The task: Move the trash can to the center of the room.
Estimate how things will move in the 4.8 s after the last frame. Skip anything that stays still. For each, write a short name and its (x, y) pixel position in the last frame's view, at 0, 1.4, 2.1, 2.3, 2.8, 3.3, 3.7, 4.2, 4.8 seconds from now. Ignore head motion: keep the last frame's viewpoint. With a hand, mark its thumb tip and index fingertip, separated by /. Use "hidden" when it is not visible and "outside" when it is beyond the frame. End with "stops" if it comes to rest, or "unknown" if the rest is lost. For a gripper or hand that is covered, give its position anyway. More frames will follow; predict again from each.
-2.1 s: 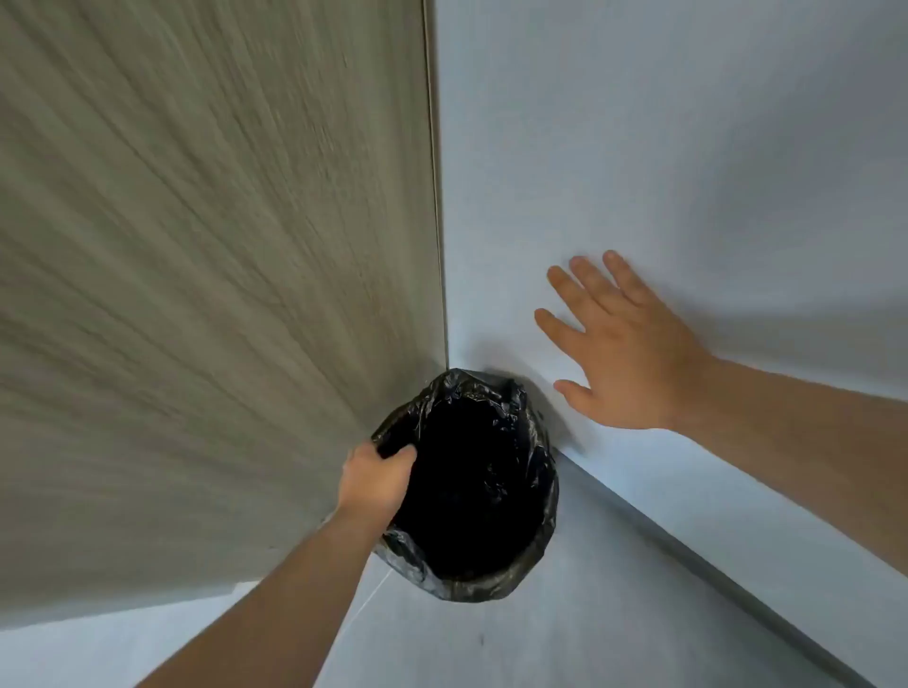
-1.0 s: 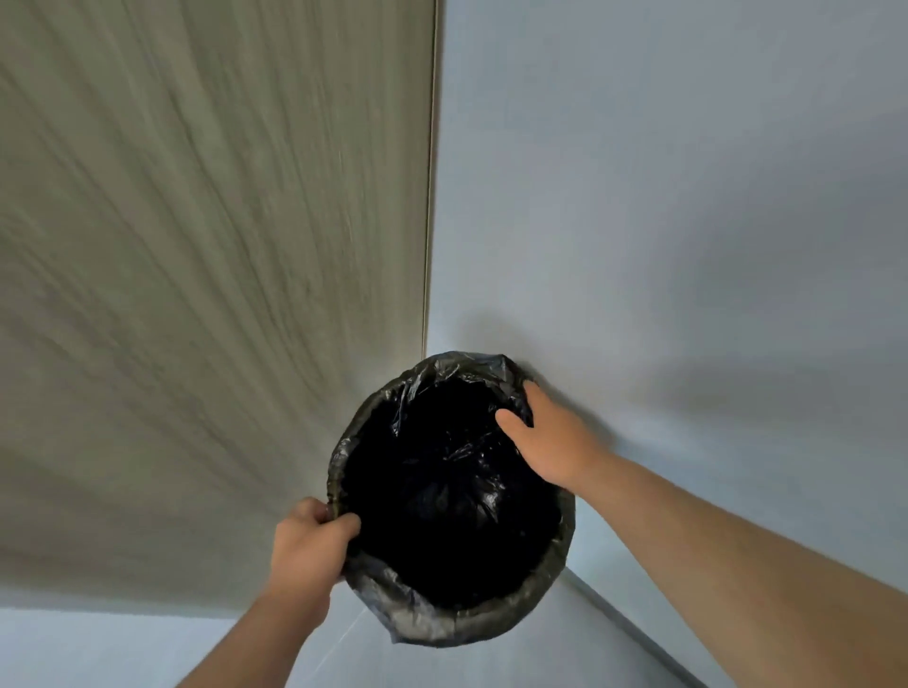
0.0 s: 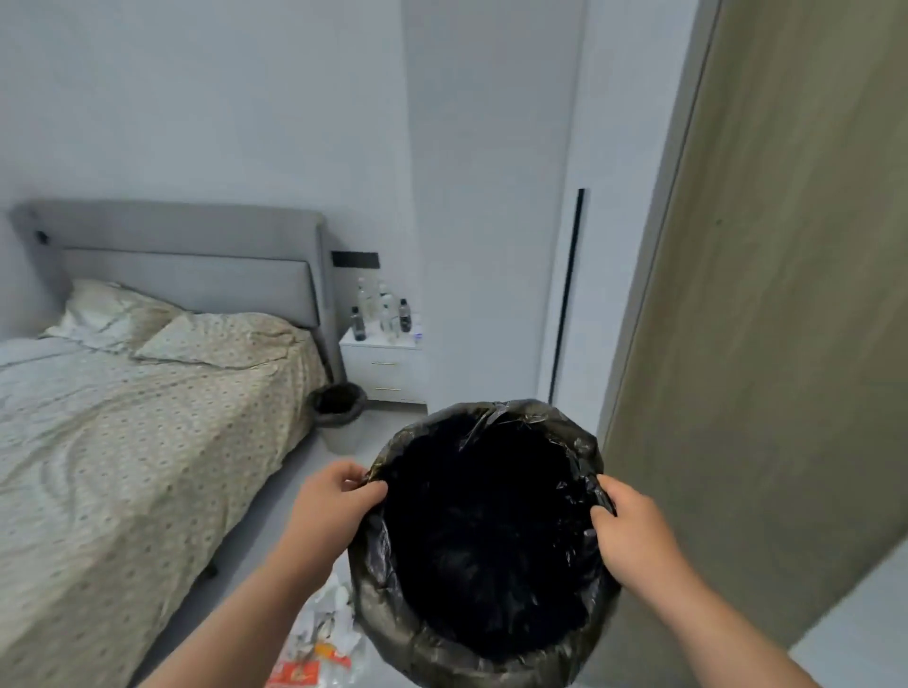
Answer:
trash can with black liner: (485, 546) (199, 388) (214, 431) (258, 469) (321, 528) (372, 590) (396, 626) stops
left hand: (390, 491)/(378, 497) (116, 383)/(105, 387) (171, 414)/(166, 420) (219, 453)/(212, 459) (289, 510)/(284, 514) (345, 559)/(337, 560) (369, 589)/(363, 590) (375, 591)/(374, 575) (273, 617)/(274, 620)
right hand: (599, 510)/(572, 486) (267, 349)/(247, 351) (277, 405)/(272, 400) (313, 446)/(306, 442) (364, 517)/(365, 511) (417, 593)/(414, 588) (439, 633)/(438, 624) (426, 620)/(453, 611) (324, 589)/(327, 577)

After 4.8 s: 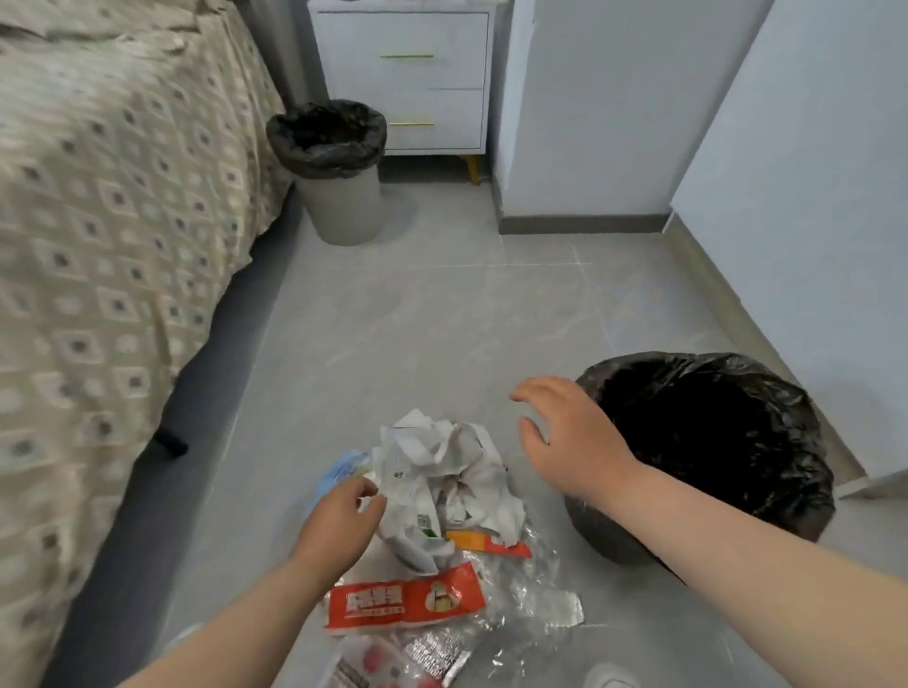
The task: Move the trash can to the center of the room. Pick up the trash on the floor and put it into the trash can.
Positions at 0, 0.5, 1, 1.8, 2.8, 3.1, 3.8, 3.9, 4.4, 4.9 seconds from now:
white bag with green logo and QR code: (411, 489) (411, 489) (390, 472) (389, 471) (368, 358) (444, 309) (707, 422) (714, 443) (695, 464) (695, 464)
crumpled white plastic bag with red and black print: (477, 482) (477, 482) (469, 481) (463, 468) (553, 408) (691, 346) outside outside (854, 377) (685, 438)
left hand: (383, 496)/(384, 501) (399, 541)/(406, 506) (390, 527)/(389, 504) (388, 521)/(385, 514) (384, 429)/(374, 412) (470, 397)/(452, 366) (680, 458)/(661, 443) (687, 453)/(670, 439) (677, 509)/(596, 391) (654, 498)/(598, 391)
right hand: (523, 417)/(511, 393) (495, 452)/(491, 429) (493, 491)/(498, 484) (488, 475)/(483, 474) (562, 378)/(554, 372) (748, 295)/(700, 291) outside outside outside (721, 409)/(713, 411)

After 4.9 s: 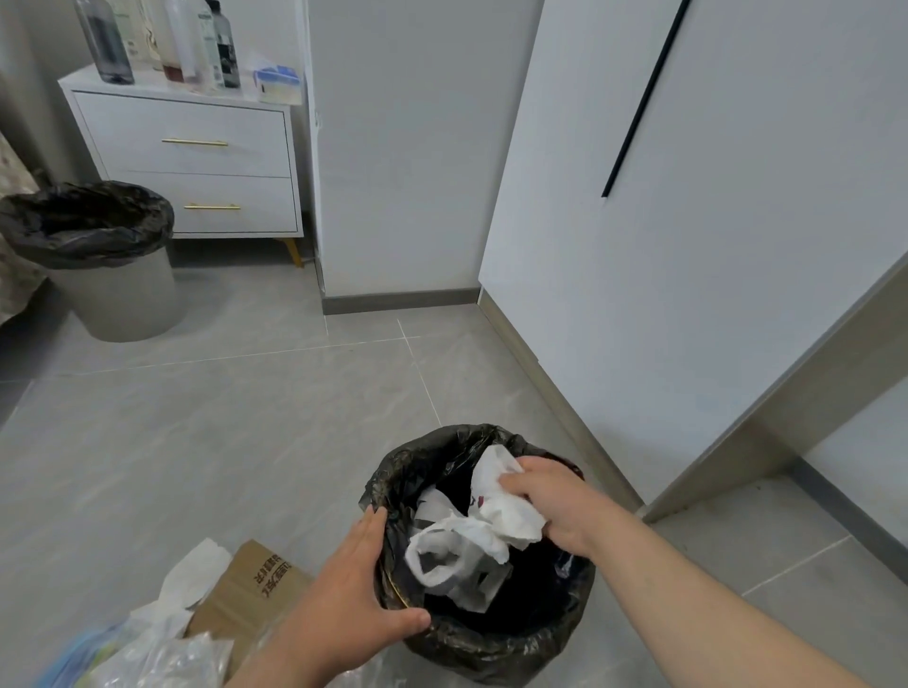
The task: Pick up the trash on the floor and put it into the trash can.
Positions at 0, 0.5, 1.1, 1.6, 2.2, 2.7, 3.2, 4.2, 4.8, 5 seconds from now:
crumpled white plastic bag with red and black print: (494, 508) (452, 552) (468, 537) (468, 537) (468, 537) (468, 537) hidden hidden hidden hidden
large clear plastic bag: hidden hidden outside outside outside (310, 580) (487, 552) (458, 558) (451, 578) (451, 578)
crinkled clear plastic wrap: outside outside outside outside outside (592, 551) (743, 496) (489, 526) (450, 557) (439, 555)
left hand: (435, 606)/(379, 488) (419, 607)/(372, 494) outside outside outside (165, 386)/(188, 396) (432, 461)/(386, 467) (460, 571)/(390, 468) (426, 553)/(391, 478) (432, 550)/(389, 474)
right hand: (498, 482)/(495, 485) (435, 511)/(447, 495) outside/(300, 632) outside/(333, 616) (243, 680)/(258, 669) (575, 446)/(599, 439) (698, 453)/(726, 449) (463, 529)/(427, 460) (488, 615)/(451, 542) (476, 601)/(450, 535)

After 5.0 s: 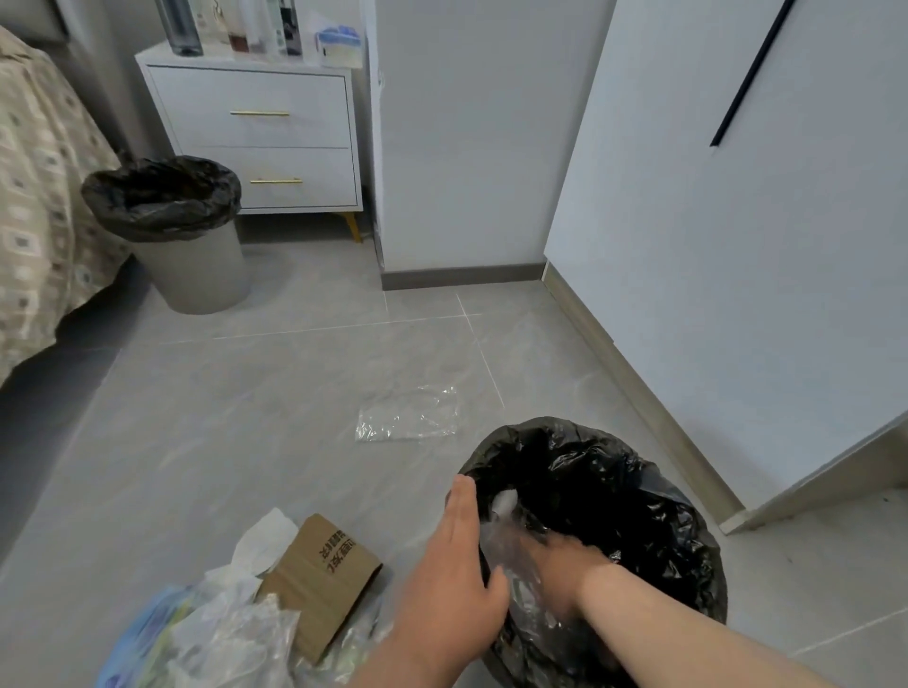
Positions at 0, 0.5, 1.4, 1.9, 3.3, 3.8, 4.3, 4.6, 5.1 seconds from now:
large clear plastic bag: (522, 575) (543, 585) stops
small clear plastic sleeve: (407, 414) (407, 414) (407, 414) (401, 414) (449, 298) (648, 341) (575, 461) (579, 493) (581, 526)
white face mask with clear wrapper: (241, 645) (241, 645) outside (214, 565) (343, 447) (549, 526) (585, 613) stops
left hand: (511, 549)/(463, 460) (252, 670)/(251, 623) (177, 681)/outside (183, 556)/(168, 569) (306, 442)/(298, 455) (543, 502)/(537, 518) (578, 606)/(496, 475) (569, 668)/(472, 481) (538, 630)/(470, 487)
right hand: (550, 602)/(519, 527) (432, 474)/(413, 487) (325, 529)/(319, 529) (368, 453)/(376, 431) (455, 322)/(449, 305) (688, 364)/(682, 343) (640, 500)/(616, 438) (577, 584)/(547, 506) (568, 604)/(541, 561)

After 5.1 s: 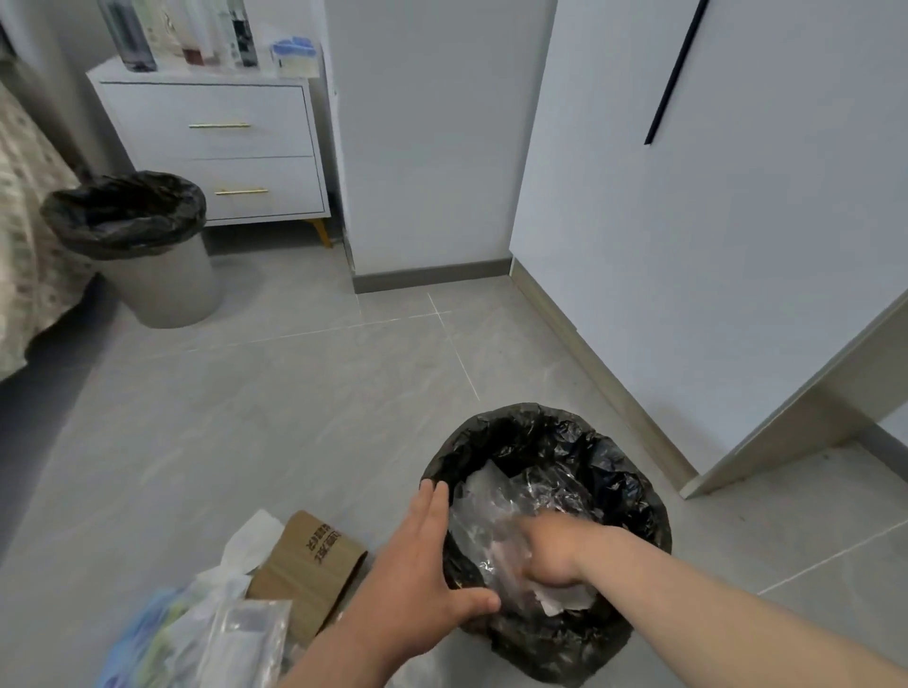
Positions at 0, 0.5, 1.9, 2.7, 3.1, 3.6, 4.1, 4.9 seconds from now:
flat plastic pouch with white label: (248, 641) (248, 641) (180, 633) (163, 568) (193, 511) (534, 516) (551, 544) hidden
small frosted plastic pouch: hidden outside (399, 669) (306, 608) (461, 477) (660, 364) (591, 447) (506, 534)
left hand: (499, 585)/(436, 467) (166, 670)/(154, 668) (169, 654)/(168, 644) (136, 597)/(137, 579) (178, 563)/(185, 543) (534, 508)/(522, 536) (517, 598)/(430, 486) (500, 587)/(429, 489)
right hand: (532, 567)/(509, 533) (291, 561)/(282, 576) (383, 681)/(423, 621) (319, 620)/(317, 638) (499, 457)/(495, 458) (674, 365)/(677, 354) (618, 441)/(620, 438) (483, 469)/(501, 514)

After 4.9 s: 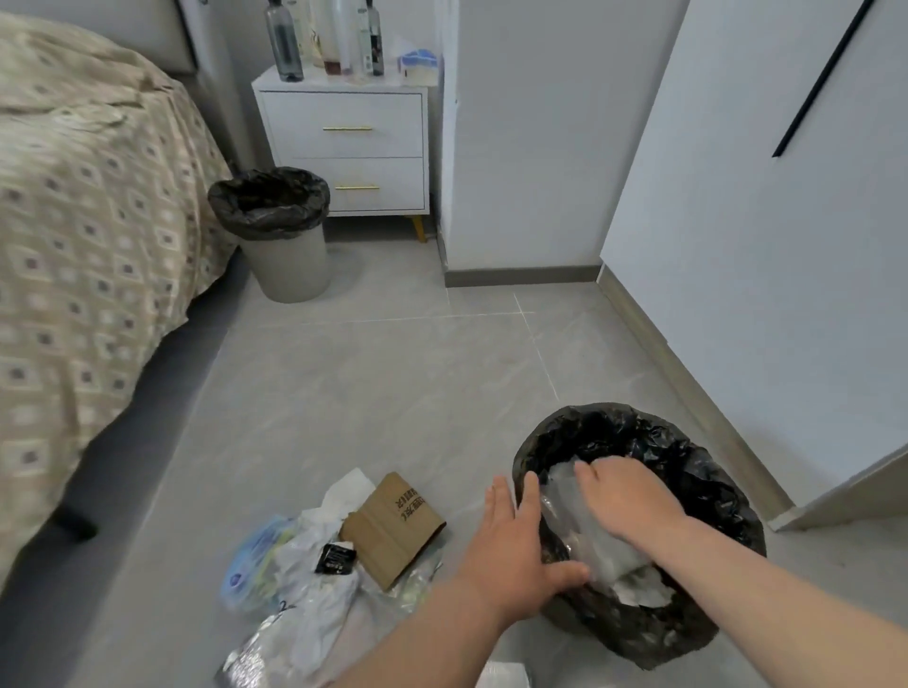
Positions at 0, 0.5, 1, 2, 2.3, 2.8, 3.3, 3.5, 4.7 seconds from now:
crumpled white wrapper with black packet: (324, 584) (324, 584) (323, 604) (326, 553) (419, 519) (627, 506) (627, 528) (627, 528) hidden
frosted zip bag with white tissue: (372, 624) (372, 624) (383, 654) (427, 612) (573, 485) (712, 449) (715, 466) (692, 450) (601, 522)
left hand: (591, 560)/(526, 466) (307, 603)/(297, 574) (323, 571)/(325, 555) (298, 516)/(277, 492) (390, 469)/(370, 423) (610, 451)/(576, 414) (600, 566)/(539, 457) (599, 572)/(533, 453) (330, 643)/(312, 622)
right hand: (577, 456)/(589, 500) (403, 545)/(406, 569) (402, 631)/(435, 630) (456, 566)/(448, 566) (599, 474)/(600, 472) (752, 450)/(746, 443) (734, 458)/(733, 456) (713, 444)/(699, 442) (395, 576)/(414, 598)

